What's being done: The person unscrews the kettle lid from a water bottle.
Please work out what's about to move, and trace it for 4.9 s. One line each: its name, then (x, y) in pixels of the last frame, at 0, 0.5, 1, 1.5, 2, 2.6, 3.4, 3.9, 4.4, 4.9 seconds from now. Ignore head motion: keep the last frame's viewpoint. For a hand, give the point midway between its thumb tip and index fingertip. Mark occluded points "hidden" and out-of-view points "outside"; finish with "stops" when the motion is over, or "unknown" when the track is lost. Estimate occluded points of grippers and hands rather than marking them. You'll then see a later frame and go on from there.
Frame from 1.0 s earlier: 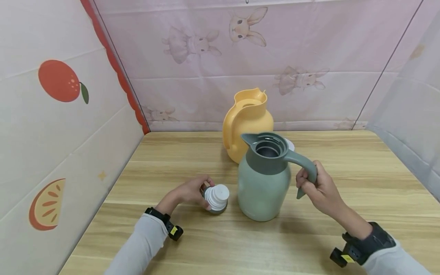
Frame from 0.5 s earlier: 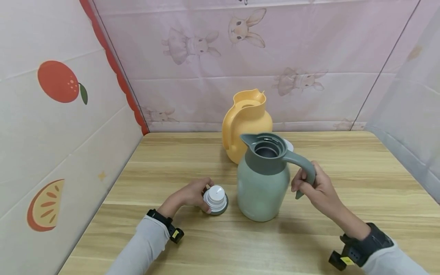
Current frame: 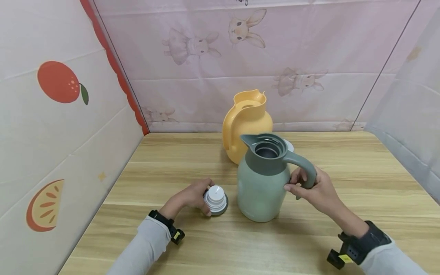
green thermos jug: (263, 181) (263, 182) (265, 181) (278, 177) (288, 172) (306, 165) (330, 158) (345, 153) (350, 149) hidden
white and green screw lid: (216, 199) (216, 200) (223, 198) (234, 192) (246, 187) (257, 182) (274, 177) (287, 175) (300, 174) hidden
left hand: (210, 201) (212, 202) (218, 200) (229, 194) (239, 190) (247, 186) (262, 183) (277, 182) (288, 183) unknown
right hand: (290, 185) (291, 185) (294, 186) (306, 182) (317, 178) (335, 172) (358, 167) (372, 163) (375, 158) unknown

